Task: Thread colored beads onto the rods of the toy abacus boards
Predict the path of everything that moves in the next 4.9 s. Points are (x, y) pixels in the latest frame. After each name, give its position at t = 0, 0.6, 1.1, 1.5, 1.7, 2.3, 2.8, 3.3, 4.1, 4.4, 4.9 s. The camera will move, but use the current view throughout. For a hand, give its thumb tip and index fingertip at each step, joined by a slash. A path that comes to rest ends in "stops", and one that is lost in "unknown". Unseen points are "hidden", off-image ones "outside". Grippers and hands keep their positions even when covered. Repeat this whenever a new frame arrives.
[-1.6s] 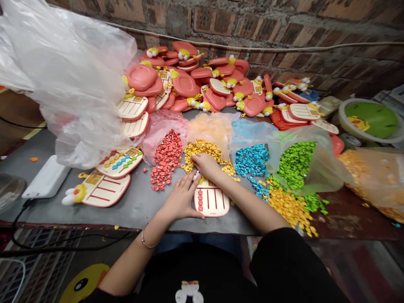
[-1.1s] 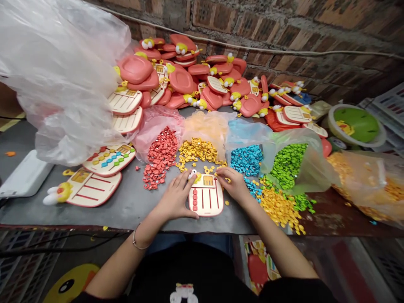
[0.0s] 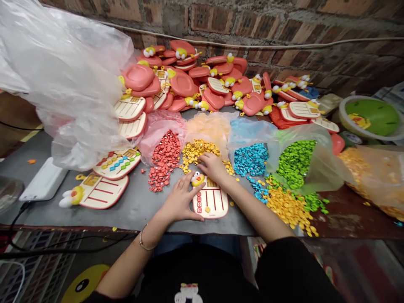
yellow bead: hidden hidden (219, 178) (219, 179) (220, 178) (218, 179) (205, 191) (206, 203) stops
yellow bead: hidden hidden hidden hidden hidden hidden hidden hidden (217, 180) (204, 190) (206, 198)
right hand: (198, 165)/(197, 165) (196, 163)/(194, 164) (220, 180)/(218, 181) (221, 180)/(218, 181) (221, 181)/(220, 185) (220, 182)/(217, 184) (207, 195)/(204, 190) (206, 159)/(204, 159) (219, 186)/(214, 181) (205, 194)/(202, 188) (214, 165)/(210, 166)

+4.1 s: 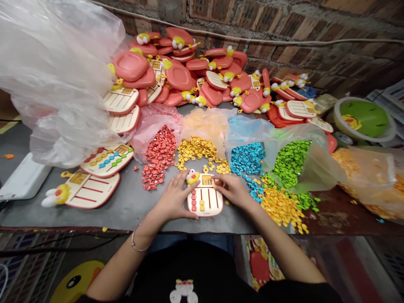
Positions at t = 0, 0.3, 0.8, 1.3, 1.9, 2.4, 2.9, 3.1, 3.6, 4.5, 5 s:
yellow bead: (213, 178) (199, 188) (201, 196) stops
yellow bead: hidden hidden hidden (214, 177) (212, 184) (203, 189) (210, 193) (207, 189) (203, 188) (202, 190) (201, 191)
right hand: (215, 185)/(210, 179) (201, 193)/(198, 186) (211, 164)/(206, 164) (214, 179)/(215, 181) (208, 184)/(214, 191) (201, 192)/(201, 193) (218, 197)/(212, 191) (210, 195)/(206, 189) (203, 186)/(206, 187) (253, 194)/(248, 192) (220, 179)/(216, 181)

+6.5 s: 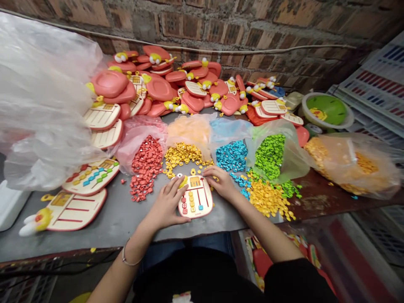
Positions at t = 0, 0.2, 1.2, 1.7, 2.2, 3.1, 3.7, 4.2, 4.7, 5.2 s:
blue bead: (203, 175) (202, 177) (200, 204) stops
blue bead: hidden hidden hidden hidden (213, 175) (199, 199) stops
blue bead: hidden hidden hidden hidden hidden (219, 173) (210, 177) (202, 186) (198, 194) (198, 194)
left hand: (189, 218)/(189, 186) (190, 218)/(189, 186) (196, 234)/(196, 189) unknown
right hand: (207, 177)/(203, 178) (203, 180)/(200, 182) (220, 180)/(216, 177) (226, 171)/(223, 173) (214, 176)/(214, 177) (217, 176)/(214, 174) (214, 176)/(209, 177) (203, 188)/(199, 186) (251, 169)/(248, 168) (255, 166)/(251, 165)

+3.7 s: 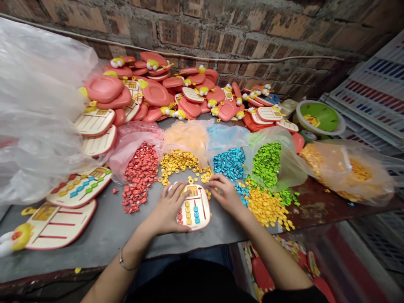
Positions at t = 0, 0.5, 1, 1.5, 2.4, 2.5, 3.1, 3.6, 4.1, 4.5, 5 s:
blue bead: (207, 185) (198, 195) (195, 204) stops
green bead: hidden hidden hidden (256, 172) (203, 188) (197, 189) (204, 216) stops
green bead: hidden hidden hidden hidden hidden hidden (216, 209) (200, 188) (202, 204) stops
green bead: hidden hidden hidden hidden hidden hidden hidden hidden hidden (232, 182) (201, 198)
right hand: (211, 185)/(206, 186) (200, 197)/(196, 196) (248, 177)/(245, 176) (253, 174)/(249, 172) (203, 191)/(202, 191) (199, 190)/(196, 190) (214, 211)/(209, 205) (198, 190)/(196, 194) (246, 185)/(243, 185) (234, 184)/(231, 184) (199, 194)/(199, 197)

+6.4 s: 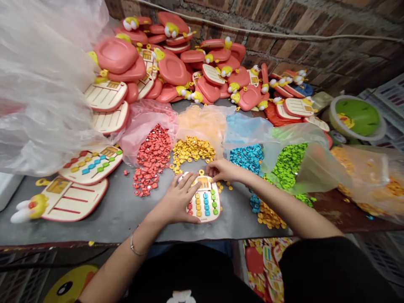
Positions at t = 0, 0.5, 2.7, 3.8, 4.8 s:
cream and red rabbit abacus board: (213, 75) (213, 75) (212, 71) (204, 200) (202, 199)
left hand: (200, 222)/(200, 184) (201, 223)/(201, 184) (188, 187)/(187, 180) (194, 213)/(193, 183) (196, 225)/(195, 179)
right hand: (210, 182)/(208, 178) (211, 182)/(210, 181) (221, 54)/(221, 57) (204, 185)/(200, 174) (214, 183)/(211, 185)

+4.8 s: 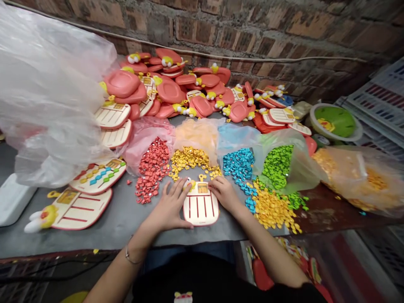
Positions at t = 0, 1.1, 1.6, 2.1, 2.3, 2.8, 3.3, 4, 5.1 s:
red bead: hidden hidden (160, 168) (211, 186) (211, 187) (191, 194) (191, 211) stops
red bead: hidden hidden hidden hidden hidden hidden hidden (212, 184) (191, 206)
right hand: (210, 186)/(207, 189) (189, 212)/(184, 198) (164, 172)/(158, 174) (213, 187)/(210, 188) (213, 191)/(210, 193) (192, 198)/(190, 191) (169, 170)/(168, 170) (215, 187)/(213, 189) (179, 175)/(176, 175)

